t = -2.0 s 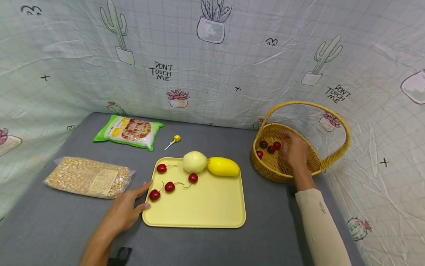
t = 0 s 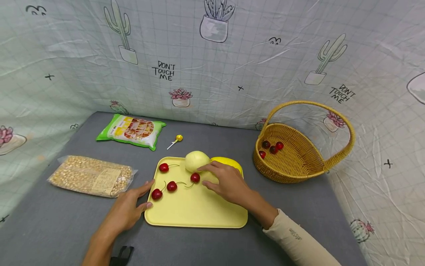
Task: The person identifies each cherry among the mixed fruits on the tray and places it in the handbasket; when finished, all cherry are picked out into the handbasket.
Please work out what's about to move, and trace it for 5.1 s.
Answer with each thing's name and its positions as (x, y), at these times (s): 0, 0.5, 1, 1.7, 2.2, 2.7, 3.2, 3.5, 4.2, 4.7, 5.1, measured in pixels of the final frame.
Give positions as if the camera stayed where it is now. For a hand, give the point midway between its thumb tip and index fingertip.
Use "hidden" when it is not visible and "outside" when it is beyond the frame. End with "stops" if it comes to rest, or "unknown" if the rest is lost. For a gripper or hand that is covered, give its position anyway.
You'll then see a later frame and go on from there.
red cherry with stem: (195, 178) (195, 178) (198, 183) (202, 185) (211, 175) (230, 162) (251, 151) (264, 147) (281, 144) (284, 148) (282, 153)
right hand: (198, 177) (192, 184) (194, 188) (197, 189) (207, 178) (225, 164) (247, 152) (261, 147) (277, 144) (282, 147) (281, 154)

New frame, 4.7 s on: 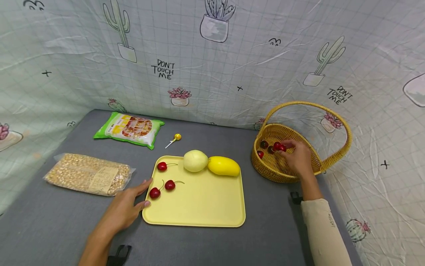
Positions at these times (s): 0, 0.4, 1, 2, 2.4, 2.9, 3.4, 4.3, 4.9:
red cherry with stem: (282, 149) (280, 154) (277, 156) stops
right hand: (280, 147) (278, 154) (277, 155) (279, 137) (254, 143) (222, 157) (192, 176) (169, 190) (170, 192)

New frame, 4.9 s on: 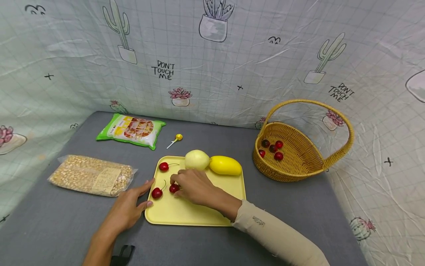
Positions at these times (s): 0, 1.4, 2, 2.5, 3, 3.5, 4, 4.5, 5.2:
red cherry with stem: (174, 188) (194, 167) (220, 149) (243, 144) (259, 141) (272, 140) (281, 140) (285, 144) (283, 149)
right hand: (172, 192) (191, 170) (217, 151) (240, 146) (258, 142) (272, 140) (280, 140) (284, 144) (284, 149)

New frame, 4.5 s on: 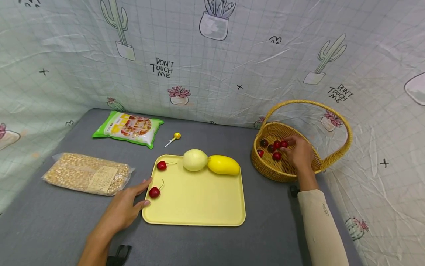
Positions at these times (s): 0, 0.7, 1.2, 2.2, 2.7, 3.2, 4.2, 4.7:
red cherry with stem: (284, 144) (283, 150) stops
right hand: (282, 144) (282, 149) (282, 145) (261, 137) (231, 149) (198, 170) (158, 195) (153, 196)

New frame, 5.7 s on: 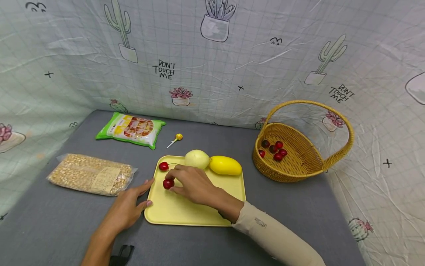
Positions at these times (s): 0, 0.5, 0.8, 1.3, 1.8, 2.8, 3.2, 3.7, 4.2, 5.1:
red cherry with stem: (168, 183) (185, 174) (198, 168) (222, 156) (245, 150) (275, 145) (285, 148) (292, 152) (293, 156) (292, 158)
right hand: (166, 187) (183, 177) (196, 171) (220, 159) (243, 152) (274, 145) (284, 147) (291, 152) (291, 155) (288, 151)

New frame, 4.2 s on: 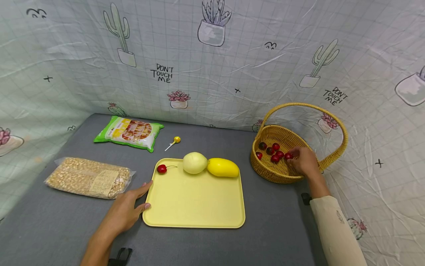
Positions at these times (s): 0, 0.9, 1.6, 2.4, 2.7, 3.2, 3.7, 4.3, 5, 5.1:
right hand: (287, 157) (285, 152) (250, 154) (206, 169) (191, 173) (173, 175) (162, 172) (157, 172) (159, 178) (159, 178)

